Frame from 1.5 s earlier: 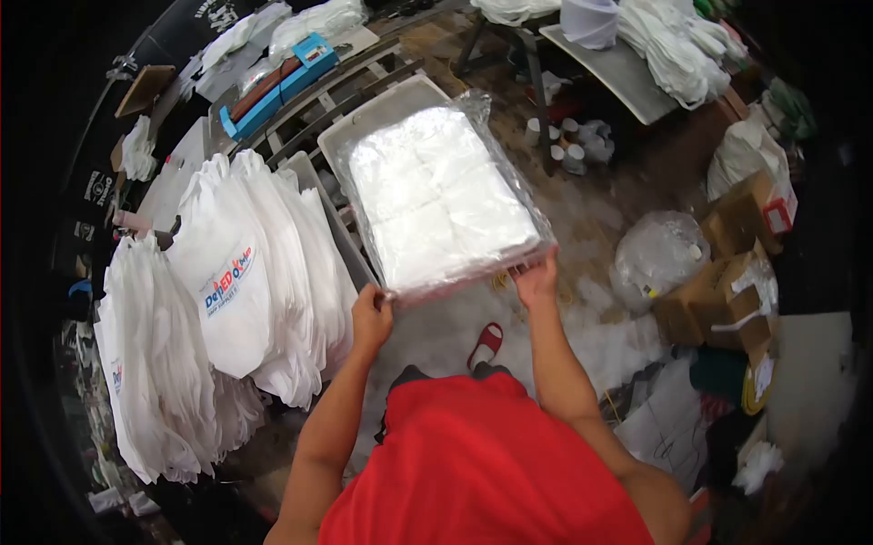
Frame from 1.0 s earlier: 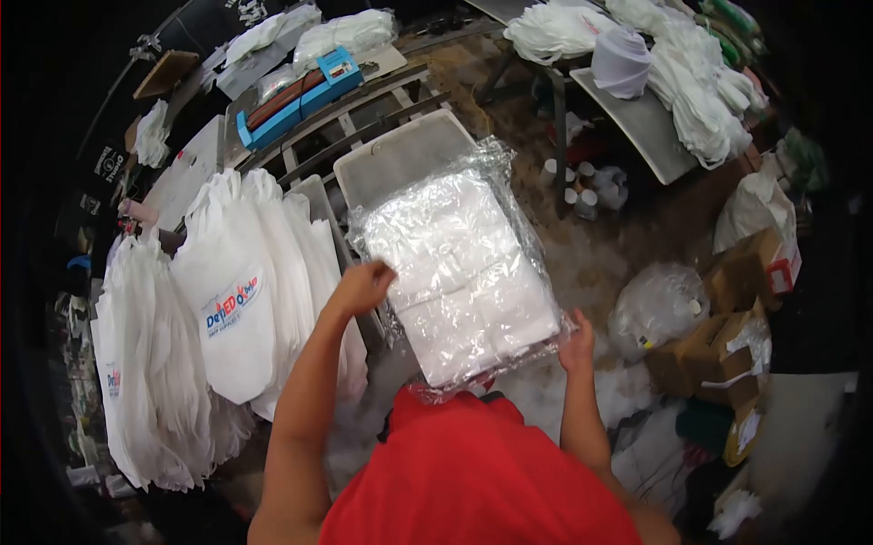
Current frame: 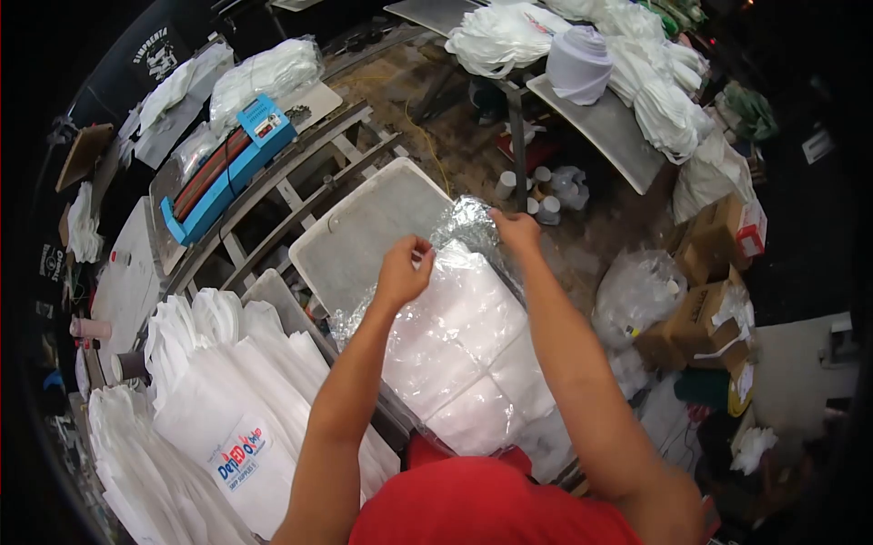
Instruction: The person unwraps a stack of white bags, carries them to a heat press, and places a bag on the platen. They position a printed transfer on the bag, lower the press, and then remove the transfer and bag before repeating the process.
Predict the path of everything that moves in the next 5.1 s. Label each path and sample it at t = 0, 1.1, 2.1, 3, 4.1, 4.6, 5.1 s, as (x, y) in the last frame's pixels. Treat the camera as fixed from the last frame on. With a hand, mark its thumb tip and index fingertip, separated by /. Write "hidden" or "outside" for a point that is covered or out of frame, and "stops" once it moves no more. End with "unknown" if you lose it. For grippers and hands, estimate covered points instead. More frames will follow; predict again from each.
stack of white bags: (461, 347) (441, 349) (443, 350) (477, 347) (405, 292) (412, 295) (412, 295)
clear plastic wrap: (453, 327) (426, 353) (419, 342) (529, 364) (602, 429) (674, 446) (641, 437)
white tie strap: (484, 371) hidden hidden (509, 357) (420, 290) (452, 312) (452, 312)
left hand: (433, 250)/(427, 244) (339, 157)/(312, 187) (327, 274)/(333, 248) (411, 317)/(411, 306) (329, 285)/(328, 280) (542, 441)/(583, 367) (551, 394)/(567, 359)
right hand: (493, 211)/(509, 217) (471, 311)/(476, 275) (521, 350)/(534, 331) (573, 378)/(563, 373) (647, 493)/(658, 489) (664, 465)/(685, 441) (635, 466)/(646, 463)

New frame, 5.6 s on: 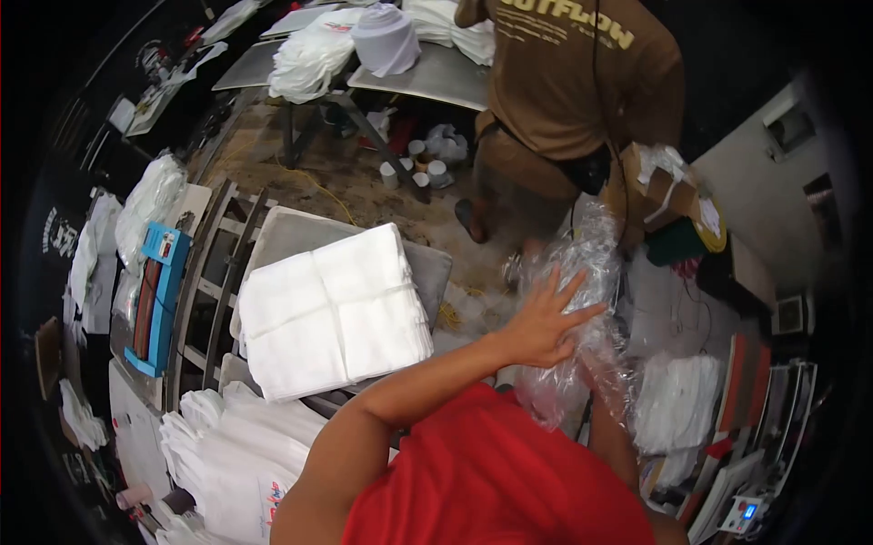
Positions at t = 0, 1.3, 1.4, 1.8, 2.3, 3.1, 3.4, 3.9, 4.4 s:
stack of white bags: (334, 311) (334, 311) (334, 311) (334, 311) (334, 311) (328, 319) (319, 323) (350, 320) (358, 294)
clear plastic wrap: (573, 327) (546, 231) (538, 209) (684, 58) (652, 69) hidden hidden hidden hidden
white tie strap: (331, 304) hidden hidden hidden hidden (327, 313) (326, 297) (348, 309) (354, 292)
left hand: (565, 323)/(597, 288) (508, 262)/(505, 261) (513, 243)/(504, 246) (479, 247)/(471, 250) (472, 302)/(465, 295) (325, 291)/(317, 282) (386, 254)/(381, 249) (385, 282)/(369, 288) (259, 323)/(266, 313)
right hand: (600, 334)/(599, 316) (525, 282)/(522, 250) (534, 264)/(528, 235) (671, 96)/(682, 81) (500, 248)/(493, 247) (467, 264)/(466, 259) (479, 283)/(478, 282) (477, 281)/(475, 278) (440, 239)/(464, 214)

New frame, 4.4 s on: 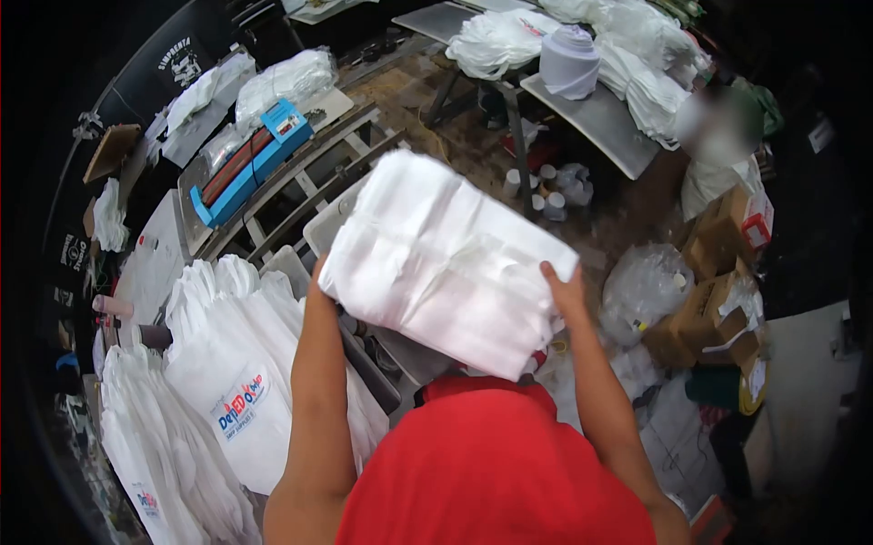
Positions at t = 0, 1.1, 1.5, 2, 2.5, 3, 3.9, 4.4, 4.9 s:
white tie strap: (447, 262) (421, 263) (425, 267) (445, 270) (422, 241) (396, 258) (676, 243) (572, 504) outside
left hand: (341, 238)/(351, 233) (409, 269)/(414, 253) (410, 267)/(413, 254) (435, 272)/(430, 270) (427, 274)/(423, 261) (195, 284)/(218, 259) (641, 326)/(656, 288) (634, 421)/(619, 407) outside
right hand: (543, 261)/(572, 252) (430, 256)/(438, 251) (441, 269)/(441, 266) (451, 273)/(450, 270) (446, 211)/(443, 221) (437, 276)/(445, 262) unknown

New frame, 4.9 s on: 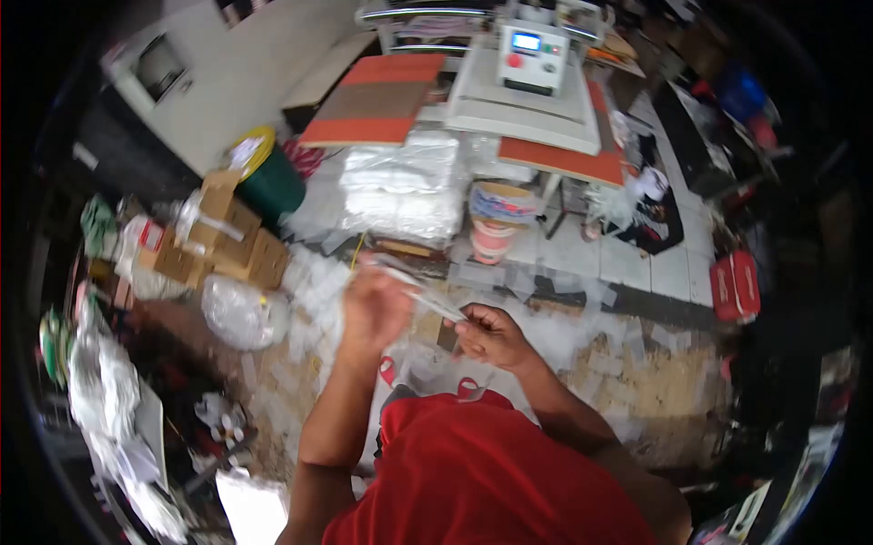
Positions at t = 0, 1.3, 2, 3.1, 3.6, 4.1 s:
stack of white bags: (254, 508) (254, 508) (254, 508) (254, 508) (254, 508) (271, 525)
left hand: (373, 265)/(378, 263) (519, 269)/(506, 263) (512, 379)/(496, 386) (467, 496)/(458, 499) (331, 522)/(333, 521) outside
right hand: (465, 318)/(453, 309) (651, 292)/(650, 293) (637, 182)/(639, 185) (402, 321)/(401, 314) (258, 461)/(247, 459) (239, 494)/(227, 478)

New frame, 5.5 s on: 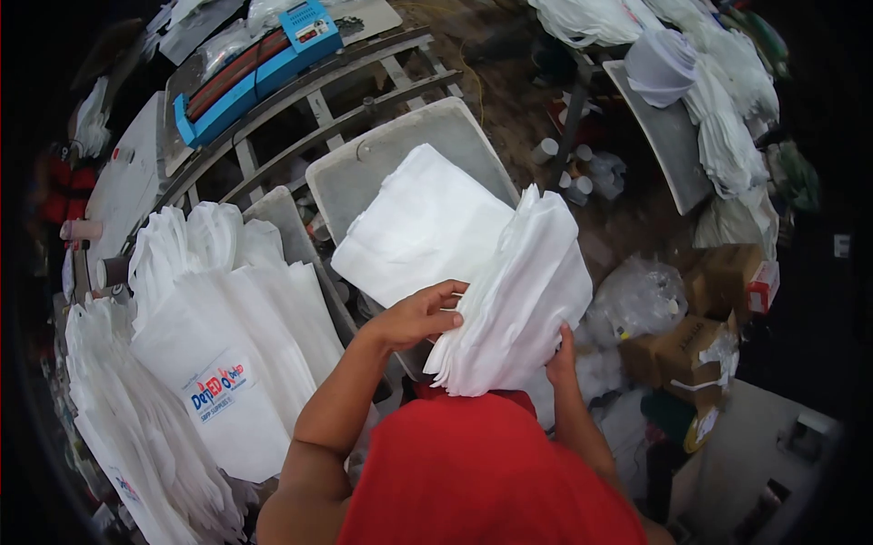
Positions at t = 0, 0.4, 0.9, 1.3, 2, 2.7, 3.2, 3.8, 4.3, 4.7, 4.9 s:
stack of white bags: (471, 270) (462, 264) (471, 273) (490, 280) (461, 266) (512, 303) (462, 263) stops
bunch of white bags: hidden hidden hidden hidden hidden (367, 185) (174, 200) (164, 361) (169, 368) (171, 370) (173, 377)
left hand: (462, 314)/(476, 293) (402, 266)/(404, 235) (508, 387)/(492, 301) (509, 398)/(515, 314) (397, 302)/(381, 280) (312, 247)/(306, 222) (110, 325)/(92, 288) (131, 473)/(102, 437) (139, 464)/(117, 421) (144, 464)/(123, 423) (148, 463)/(127, 424)
right hand: (567, 321)/(556, 314) (551, 317)/(561, 312) (534, 318)/(568, 313) (533, 321)/(569, 317) (530, 318)/(569, 308) (574, 321)/(567, 322) (572, 313)/(598, 307) (395, 318)/(404, 272) (425, 300)/(426, 269) (431, 303)/(411, 274) (392, 309)/(382, 282)

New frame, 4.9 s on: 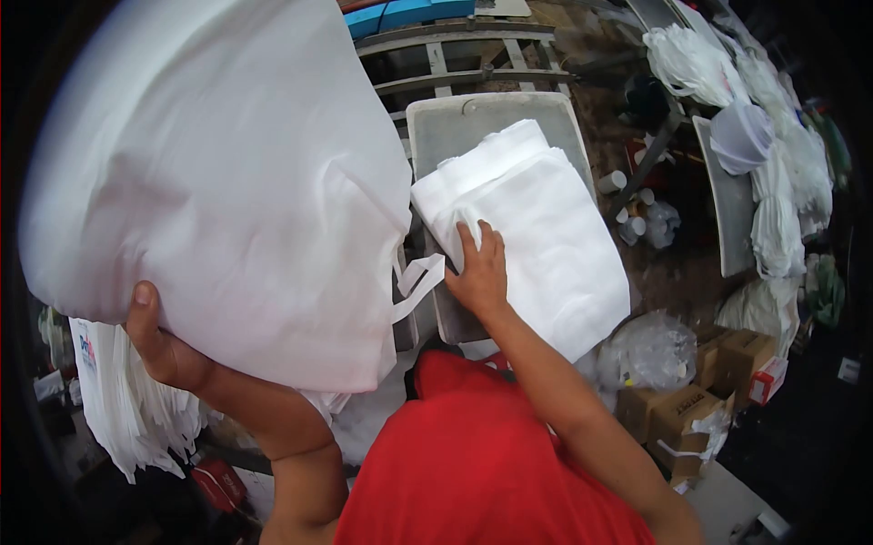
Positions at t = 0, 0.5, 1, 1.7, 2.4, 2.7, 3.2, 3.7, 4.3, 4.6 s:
stack of white bags: (529, 241) (529, 241) (536, 248) (523, 255) (548, 289) (548, 289) (548, 289) (548, 289) (548, 289) (538, 264)
bunch of white bags: (225, 202) (228, 223) (238, 267) (208, 305) (399, 244) (764, 404) (792, 389) (792, 427) (733, 379) (721, 417)
left hand: (135, 283)/(131, 238) (157, 302)/(151, 248) (181, 348)/(162, 277) (164, 381)/(139, 321) (358, 339)/(314, 271) (673, 459)/(687, 443) (708, 477)/(773, 466) (715, 491)/(776, 470) (615, 362)/(619, 318) (469, 243)/(442, 200)
right hand: (462, 252)/(465, 221) (459, 253)/(456, 214) (500, 252)/(522, 214) (467, 257)/(490, 225) (775, 369)/(796, 336) (720, 474)/(779, 442) (762, 450)/(784, 414) (717, 528)/(786, 430) (759, 472)/(762, 447) (739, 484)/(748, 467)

